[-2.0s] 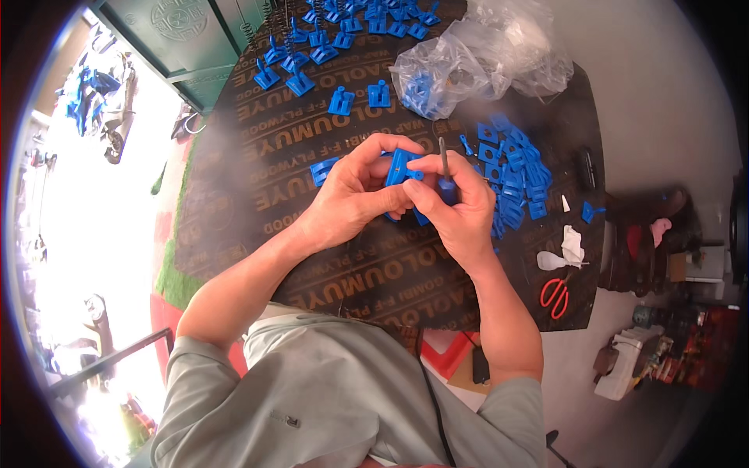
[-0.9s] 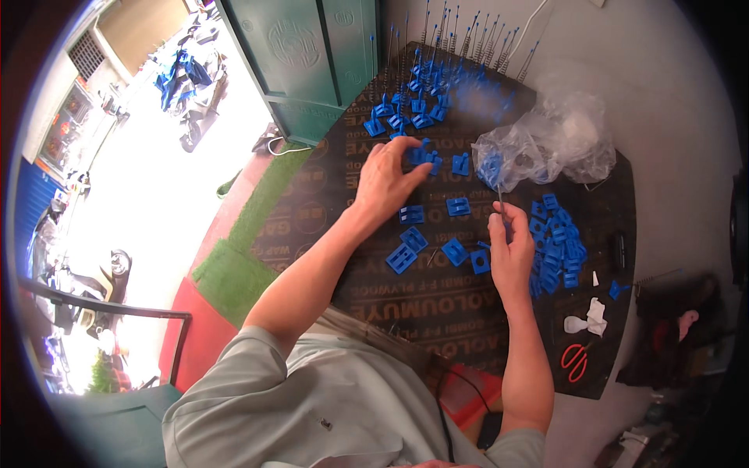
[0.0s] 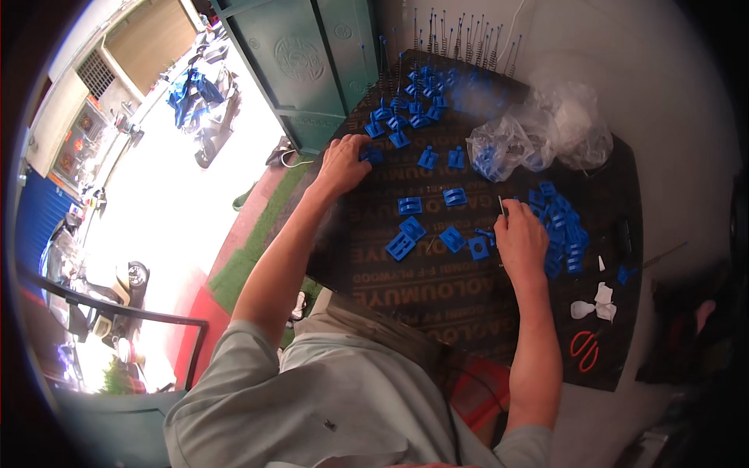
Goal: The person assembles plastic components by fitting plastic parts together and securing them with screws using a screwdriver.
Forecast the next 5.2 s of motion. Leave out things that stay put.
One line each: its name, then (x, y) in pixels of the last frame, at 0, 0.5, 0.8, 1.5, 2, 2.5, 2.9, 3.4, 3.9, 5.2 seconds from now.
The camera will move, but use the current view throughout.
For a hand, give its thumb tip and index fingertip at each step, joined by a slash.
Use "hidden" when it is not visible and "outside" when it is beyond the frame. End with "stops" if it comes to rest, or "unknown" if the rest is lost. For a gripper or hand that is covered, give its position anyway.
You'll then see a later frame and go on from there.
blue-handled screwdriver: (503, 208) (498, 209) (493, 212) (530, 203) (532, 218) (529, 221) (528, 222) (535, 218) (528, 214) (493, 206)
blue bracket with spring and rod: (398, 138) (382, 117) (381, 113) (481, 227) (483, 235) (479, 234) (477, 235) (479, 235) (475, 217) (383, 114)
left hand: (366, 161)/(368, 141) (398, 136)/(390, 124) (396, 129)/(388, 123) (470, 237)/(476, 226) (475, 248)/(481, 236) (473, 248)/(479, 233) (472, 248)/(475, 234) (473, 248)/(478, 234) (467, 231)/(473, 216) (395, 134)/(388, 128)
right hand: (503, 216)/(507, 204) (500, 217)/(502, 203) (495, 219)/(498, 208) (509, 198)/(501, 193) (500, 220)/(500, 209) (499, 227)/(493, 210) (499, 229)/(493, 213) (509, 218)/(500, 215) (507, 217)/(498, 197) (476, 206)/(473, 201)

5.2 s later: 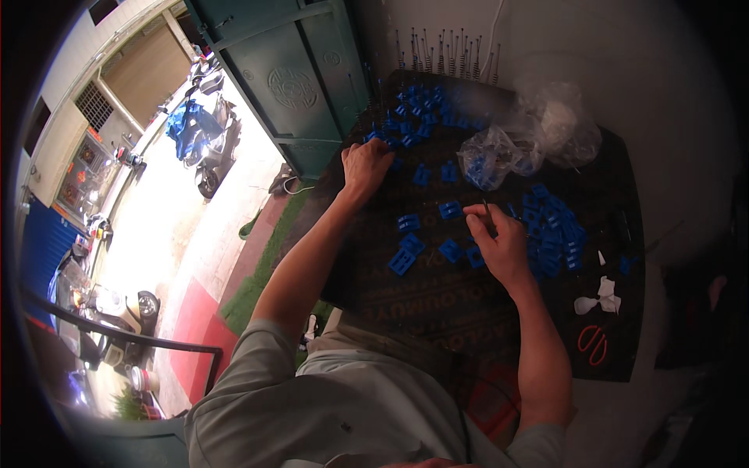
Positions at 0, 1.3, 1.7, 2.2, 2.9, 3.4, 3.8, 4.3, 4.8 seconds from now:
blue-handled screwdriver: (488, 215) (487, 220) (498, 222) (497, 219) (479, 221) (518, 208) (525, 218) (526, 221) (526, 215)
blue bracket with spring and rod: (377, 137) (392, 161) stops
blue ribbed plastic bracket: (411, 245) (411, 245) (411, 245) (411, 245) (439, 242) stops
blue ribbed plastic bracket: (451, 250) (451, 250) (451, 250) (451, 250) (471, 235) stops
left hand: (390, 155)/(383, 150) (557, 414)/(615, 450) (386, 210)/(522, 299) (405, 256)/(402, 227) (424, 255)/(426, 238) (391, 271)/(393, 241) (405, 262)/(408, 240) (453, 366)/(460, 363) (475, 387)/(483, 382)
right hand: (472, 217)/(468, 212) (469, 217)/(469, 217) (475, 213)/(474, 210) (477, 213)/(478, 213) (474, 240)/(482, 227) (521, 210)/(524, 208) (525, 224)/(531, 214) stops

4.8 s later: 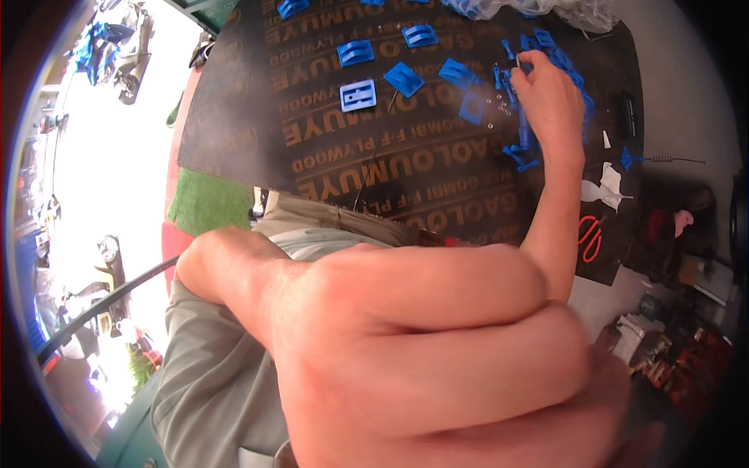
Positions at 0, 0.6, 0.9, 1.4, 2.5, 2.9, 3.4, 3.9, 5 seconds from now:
blue plastic bracket with stem: (293, 7) (298, 7) (342, 10) hidden (341, 12) stops
clear plastic bag of parts: (491, 6) (491, 6) (491, 6) (491, 6) outside outside outside outside outside
left hand: (513, 382)/(541, 403) (294, 11)/outside (330, 10)/(326, 2) (415, 22)/(415, 13) (490, 32)/(514, 11) (429, 10)/(441, 5) outside outside (471, 20)/(471, 13)
right hand: (518, 72)/(525, 62) (510, 68)/(517, 64) (515, 66)/(518, 71) (502, 71)/(509, 77) (489, 63)/(495, 65) (482, 61)/(490, 64) (485, 60)/(492, 61) (514, 56)/(521, 61) (495, 60)/(497, 51)

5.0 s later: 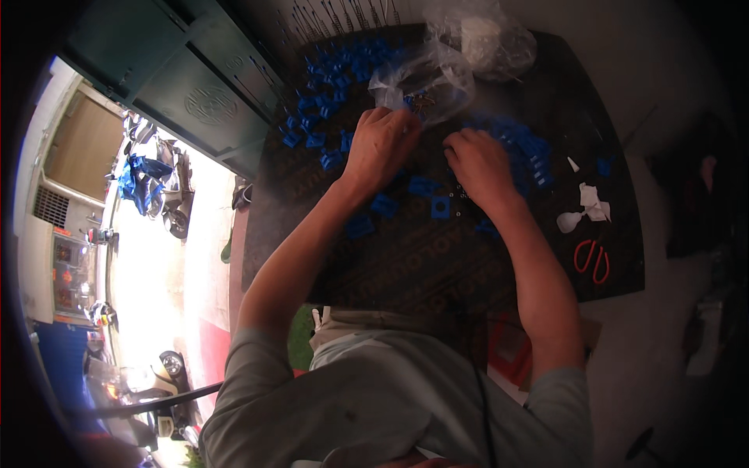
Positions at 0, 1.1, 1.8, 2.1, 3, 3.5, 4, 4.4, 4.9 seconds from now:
blue ribbed plastic bracket: (423, 186) (417, 183) (402, 163) (405, 169) (409, 173) (406, 162) (404, 161) (403, 164) (401, 166)
left hand: (415, 132)/(414, 125) (414, 191)/(417, 172) (393, 165)/(408, 156) (403, 170)/(418, 162) (399, 167)/(420, 165) (404, 177)/(406, 152) (400, 178)/(401, 156) stops
right hand: (452, 151)/(451, 143) (460, 193)/(461, 189) (455, 184)/(455, 179) (426, 173)/(428, 167) (431, 168)/(435, 163) (431, 166)/(436, 162) (430, 167)/(433, 161) (428, 167)/(425, 159) (428, 169)/(421, 161)

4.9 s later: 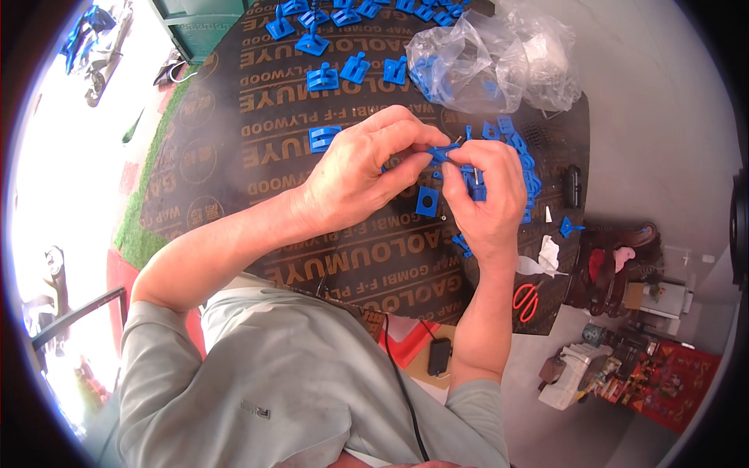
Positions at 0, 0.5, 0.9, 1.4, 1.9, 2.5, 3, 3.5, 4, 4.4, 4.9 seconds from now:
blue ribbed plastic bracket: (440, 153) (441, 153) (442, 150) (430, 146) (427, 131) (408, 91) (422, 111) (414, 125) (416, 133) stops
small blue plastic stem: hidden hidden hidden hidden hidden (472, 137) (471, 130) (437, 134) (436, 139) (432, 140) (430, 139)
left hand: (421, 159)/(441, 142) (423, 159)/(442, 142) (423, 155)/(440, 139) (419, 139)/(436, 124) (420, 148)/(427, 124) (405, 99)/(403, 83) (417, 120)/(421, 101) (408, 140)/(419, 114) (408, 145)/(422, 123) (407, 151)/(420, 126) (409, 154)/(422, 130)
right hand: (452, 164)/(459, 158) (449, 165)/(459, 155) (449, 162)/(461, 149) (427, 165)/(450, 130) (468, 144)/(476, 121) (483, 141)/(487, 139) (472, 140)/(481, 139) (449, 146)/(451, 135) (448, 145)/(448, 134) (443, 147)/(445, 138) (437, 145)/(446, 141)

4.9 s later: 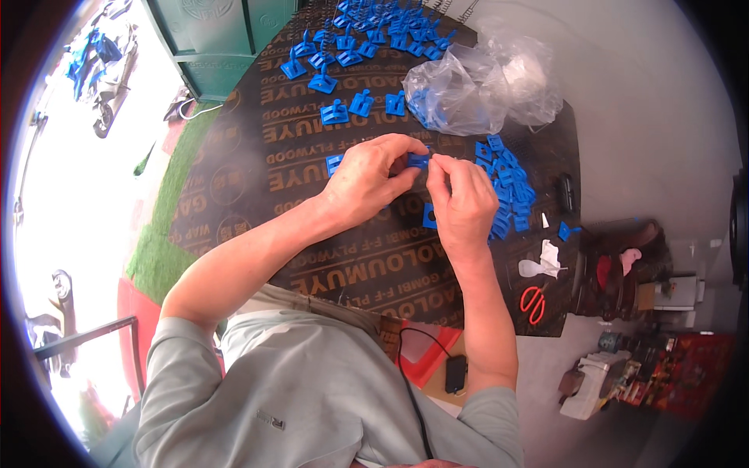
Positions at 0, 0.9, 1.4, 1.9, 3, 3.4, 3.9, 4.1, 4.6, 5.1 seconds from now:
blue ribbed plastic bracket: (418, 160) (418, 145) (416, 145) (427, 153) (424, 150) (434, 143) (426, 141) (414, 143) (404, 150) (437, 174)
small blue plastic stem: (427, 160) (414, 126) (412, 128) (424, 137) hidden hidden hidden hidden (406, 134) (438, 155)
small brass screw: hidden hidden (448, 168) (435, 158) hidden hidden hidden hidden (417, 157) (445, 179)
left hand: (411, 175)/(420, 153) (400, 135)/(410, 136) (397, 134)/(406, 136) (409, 150)/(414, 146) (421, 161)/(424, 147) (427, 148)/(430, 138) (428, 148)/(430, 134) (416, 162)/(418, 144) (403, 151)/(407, 141) (431, 166)/(437, 160)
right hand: (434, 164)/(441, 160) (450, 165)/(455, 164) (456, 155)/(452, 152) (439, 166)/(444, 161) (437, 161)/(442, 148) (337, 332)/(326, 312) (325, 311)/(313, 298) (310, 310)/(307, 305) (321, 321)/(322, 317) (466, 163)/(458, 162)

